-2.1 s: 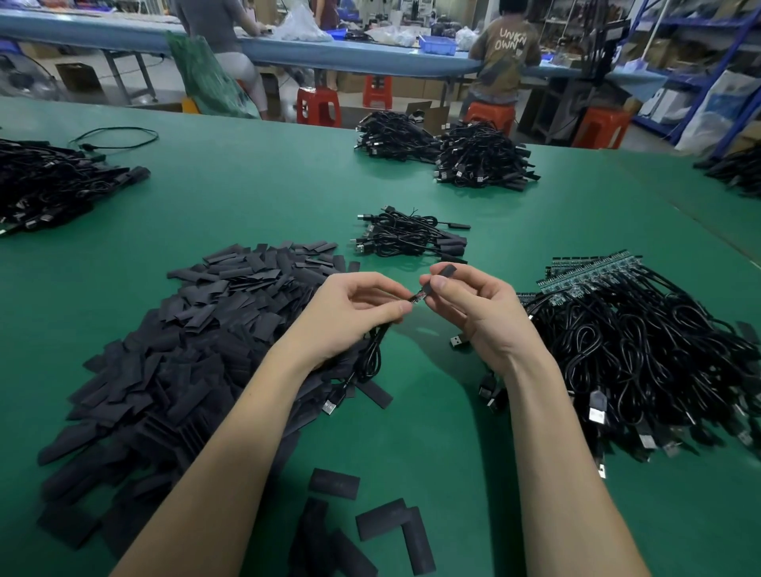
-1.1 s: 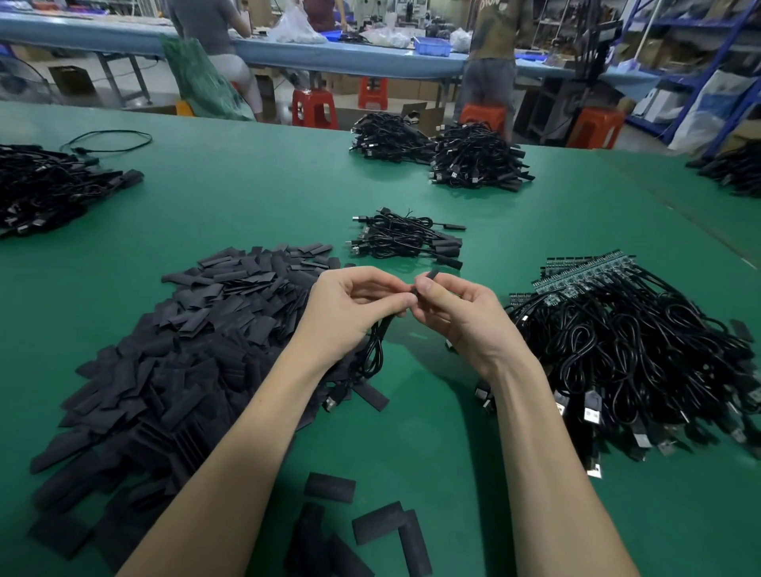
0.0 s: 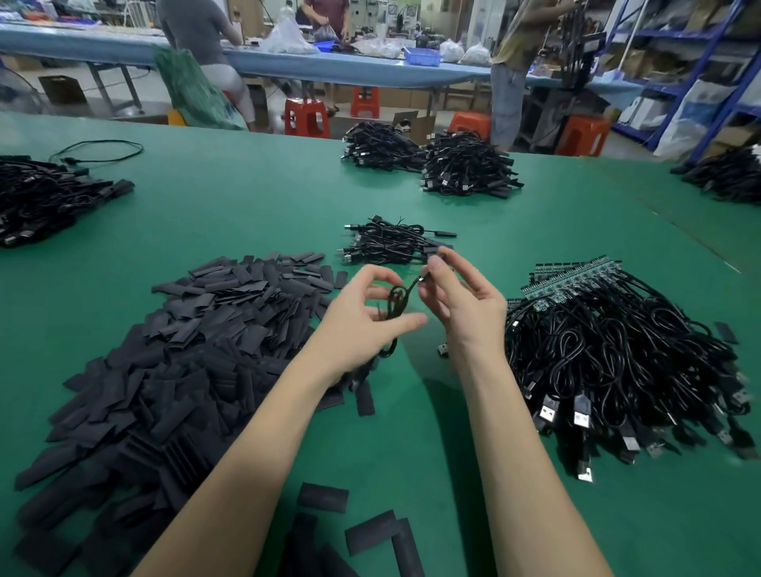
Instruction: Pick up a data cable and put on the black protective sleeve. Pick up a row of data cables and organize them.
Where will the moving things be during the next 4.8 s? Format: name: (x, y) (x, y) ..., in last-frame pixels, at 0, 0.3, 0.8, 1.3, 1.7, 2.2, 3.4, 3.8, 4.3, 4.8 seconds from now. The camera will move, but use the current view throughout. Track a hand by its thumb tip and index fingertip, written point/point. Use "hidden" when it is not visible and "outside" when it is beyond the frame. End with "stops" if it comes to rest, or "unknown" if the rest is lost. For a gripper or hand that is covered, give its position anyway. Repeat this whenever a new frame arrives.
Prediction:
black USB data cable: (394, 312) (401, 290) (411, 242) hidden hidden hidden hidden hidden hidden hidden
black protective sleeve: (432, 264) (450, 273) (443, 255) (443, 255) (443, 255) hidden hidden hidden hidden hidden
row of black cables on a circuit board strip: (594, 333) (594, 333) (594, 333) (594, 333) (594, 333) (602, 326) (530, 264) (430, 329) (387, 379) (397, 386)
left hand: (420, 317)/(403, 286) (402, 303)/(387, 287) (412, 231)/(414, 211) (413, 264)/(403, 256) (428, 269)/(420, 257) (550, 281)/(533, 283) (462, 179)/(463, 173) (379, 239)/(387, 231) (389, 242)/(376, 272) (425, 252)/(395, 296)
right hand: (429, 265)/(436, 252) (458, 263)/(463, 264) (420, 289)/(422, 291) (419, 293)/(415, 295) (424, 296)/(418, 300) (430, 298)/(429, 301) (510, 230)/(484, 228) (513, 208)/(491, 230) (414, 299)/(419, 294) (419, 297)/(420, 297)

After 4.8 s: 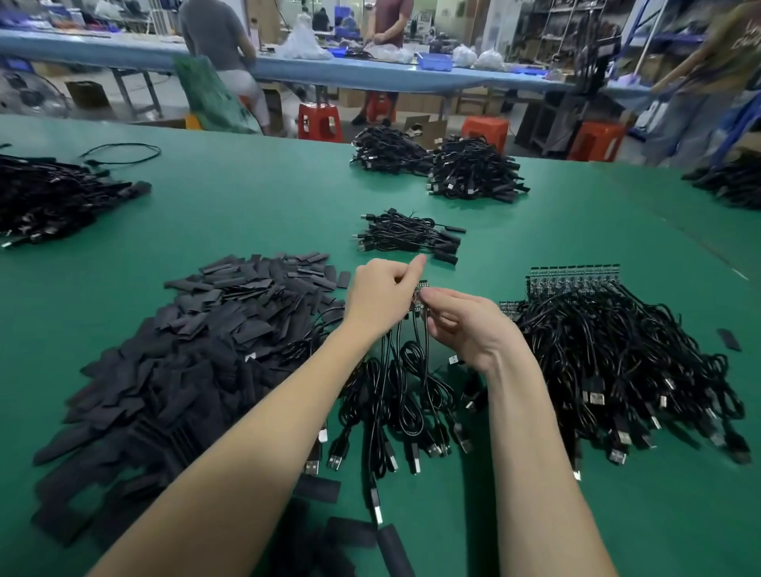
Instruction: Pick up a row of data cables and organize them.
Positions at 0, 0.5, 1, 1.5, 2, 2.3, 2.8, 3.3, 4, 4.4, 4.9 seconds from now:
row of black cables on a circuit board strip: (390, 381) (383, 398) stops
black USB data cable: (424, 357) (418, 323) (417, 340) (399, 354) (399, 340) (391, 340) (385, 346) (385, 345) (391, 344) stops
black protective sleeve: hidden hidden hidden hidden (420, 267) (425, 264) (424, 271) (421, 283) (428, 282) (421, 287) (407, 280)
left hand: (423, 253)/(393, 295) (393, 261)/(411, 273) (415, 306)/(415, 300) (396, 324)/(403, 308) (396, 301)/(407, 295) (395, 300)/(410, 300) (402, 309)/(417, 308) (401, 309)/(418, 307) (408, 312)/(407, 305) (408, 311)/(408, 305) (402, 304)/(392, 300)
right hand: (416, 296)/(417, 297) (415, 263)/(419, 261) (353, 265)/(345, 269) (331, 305)/(328, 303) (417, 262)/(421, 255) (423, 262)/(422, 255) (419, 269)/(419, 264) (419, 282)/(418, 273) (422, 284)/(417, 277) (418, 289)/(409, 283) (404, 277)/(407, 258)

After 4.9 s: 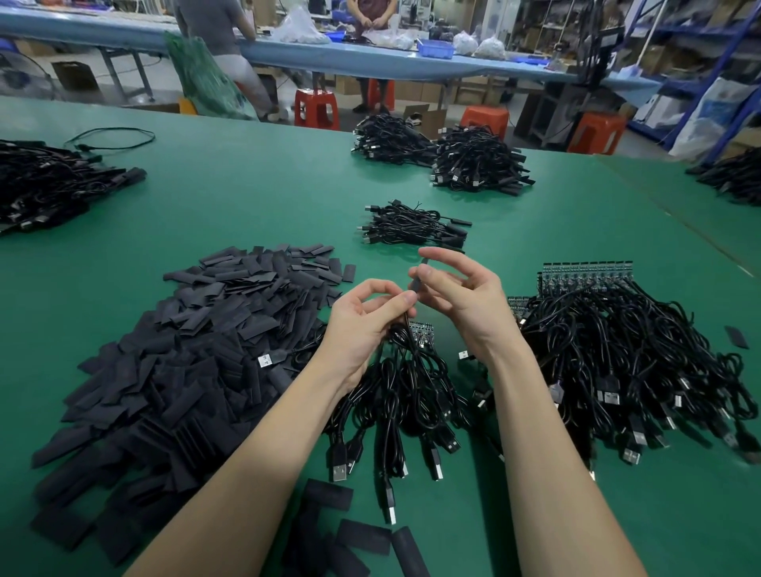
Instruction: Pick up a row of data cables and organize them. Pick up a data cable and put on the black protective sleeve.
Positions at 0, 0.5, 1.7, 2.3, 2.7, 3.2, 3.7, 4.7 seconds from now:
black USB data cable: (403, 335) (404, 336) (412, 243) (412, 243) hidden hidden hidden hidden
black USB data cable: hidden hidden hidden (452, 400) (448, 389) (450, 373) (438, 366) (439, 373)
black protective sleeve: hidden hidden hidden hidden (341, 300) (341, 300) (341, 300) (428, 250)
left hand: (414, 300)/(403, 295) (412, 297)/(401, 296) (381, 284)/(391, 288) (398, 280)/(404, 290) (427, 259)/(412, 303) (426, 261)/(424, 291) (421, 295)/(424, 298) (416, 303)/(417, 299)
right hand: (416, 272)/(419, 252) (414, 274)/(412, 258) (414, 255)/(421, 258) (419, 346)/(427, 332) (424, 292)/(429, 295) (439, 277)/(443, 274) (408, 246)/(410, 246) (414, 250)/(433, 243)

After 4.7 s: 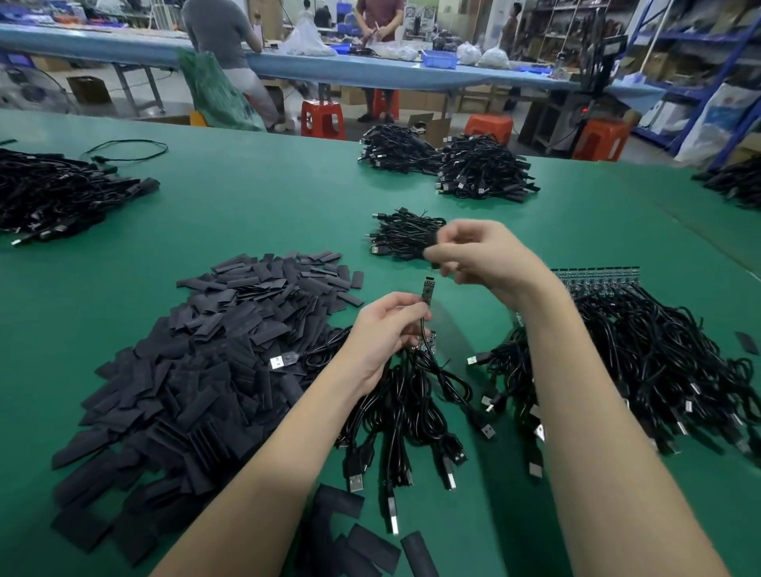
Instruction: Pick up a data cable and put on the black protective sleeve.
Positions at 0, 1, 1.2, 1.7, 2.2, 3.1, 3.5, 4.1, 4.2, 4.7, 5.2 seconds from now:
black USB data cable: (447, 378) (419, 354) (418, 355) (418, 359) (434, 366) (437, 372) (439, 371) (436, 364) (434, 364) (438, 348) (412, 244)
black protective sleeve: (436, 257) (467, 275) (466, 278) (462, 290) (463, 280) (454, 292) (450, 293) (435, 284) (434, 285) (420, 266) hidden
left hand: (425, 309)/(425, 305) (426, 311)/(436, 307) (425, 313)/(431, 308) (428, 315)/(437, 310) (429, 310)/(426, 306) (434, 313)/(431, 305) (431, 314)/(426, 309) (425, 305)/(419, 301) (423, 306)/(417, 303) (413, 288)/(409, 282) (396, 304)/(392, 301)
right hand: (422, 256)/(440, 250) (458, 283)/(458, 269) (457, 286)/(458, 270) (453, 300)/(451, 286) (454, 284)/(451, 276) (445, 293)/(440, 293) (436, 298)/(436, 295) (428, 286)/(432, 265) (426, 287)/(432, 266) (411, 327)/(411, 319) (432, 224)/(431, 230)

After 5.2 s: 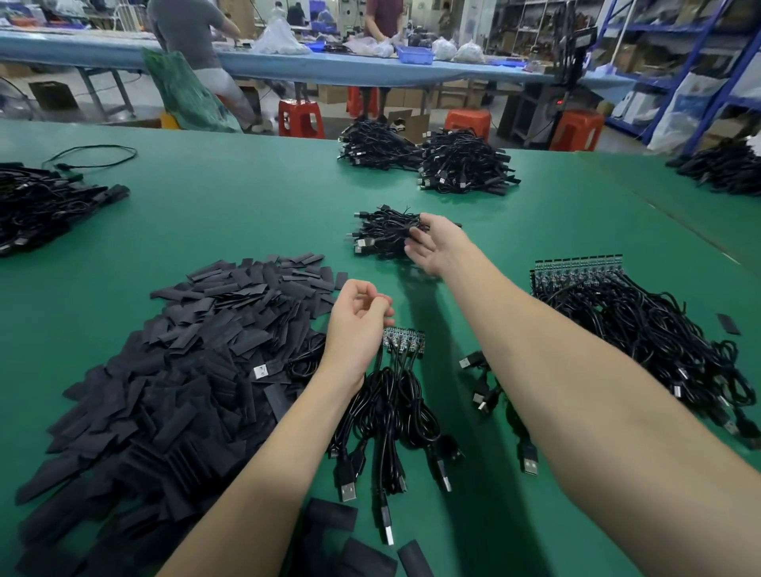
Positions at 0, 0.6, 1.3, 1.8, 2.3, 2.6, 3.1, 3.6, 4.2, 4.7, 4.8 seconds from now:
row of black cables on a circuit board strip: (386, 408) (389, 409) (388, 414) (391, 414) (379, 418) stops
black USB data cable: (395, 242) (411, 263) (411, 263) (411, 263) (411, 263) (411, 263) hidden hidden hidden hidden hidden
black USB data cable: hidden hidden (419, 420) (422, 420) (436, 379) (434, 373) (429, 385) (421, 387) (421, 376) stops
black protective sleeve: hidden hidden hidden hidden (335, 302) (335, 302) (335, 302) (334, 292) (457, 256) stops
left hand: (381, 304)/(376, 301) (391, 305)/(393, 300) (396, 291)/(397, 315) (402, 292)/(400, 315) (405, 297)/(409, 304) (431, 294)/(434, 292) (408, 316)/(413, 306) (396, 312)/(403, 299) (418, 298)/(422, 291) (423, 300)/(427, 293) (424, 302)/(428, 294)
right hand: (414, 220)/(413, 226) (411, 347)/(413, 328) (409, 307)/(415, 313) (415, 312)/(418, 311) (453, 279)/(455, 277) (440, 266)/(444, 271) (356, 255)/(350, 256) (347, 273)/(349, 264) (457, 261)/(454, 250) (445, 272)/(447, 257) (448, 272)/(448, 256)

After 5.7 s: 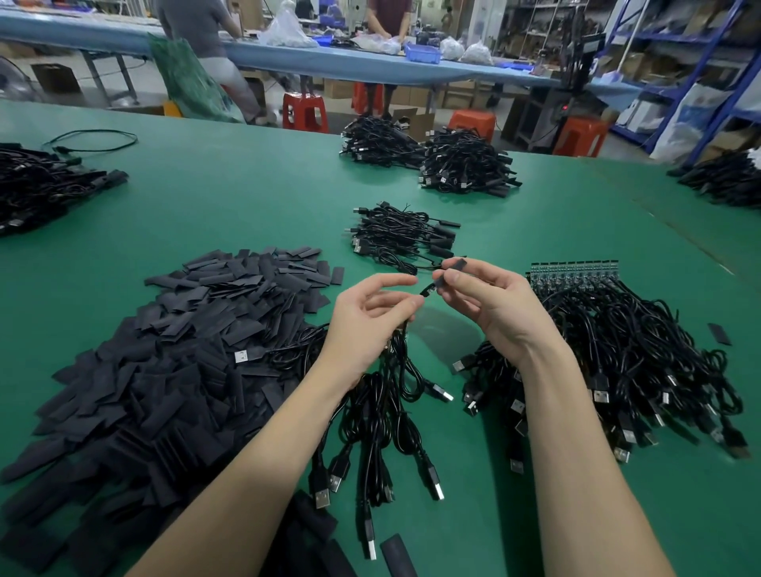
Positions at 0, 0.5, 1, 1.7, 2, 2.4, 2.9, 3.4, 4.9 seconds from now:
black USB data cable: (405, 366) (404, 370) (404, 371) (405, 370) (405, 368) (405, 369) (404, 369) (404, 368) (389, 256)
black protective sleeve: (449, 272) (446, 278) (437, 286) (426, 280) (426, 278) (426, 280) (428, 280) (427, 277) hidden
left hand: (420, 301)/(417, 282) (424, 306)/(426, 293) (423, 308)/(421, 293) (419, 304)/(409, 297) (416, 301)/(409, 294) (417, 301)/(413, 296) (416, 303)/(412, 299) (417, 303)/(412, 301) (374, 277)/(373, 280)
right hand: (445, 278)/(441, 268) (443, 280)/(438, 276) (433, 291)/(425, 283) (423, 287)/(421, 263) (422, 279)/(421, 255) (428, 282)/(425, 256) (424, 287)/(422, 259) (429, 277)/(427, 256) (418, 246)/(417, 250)

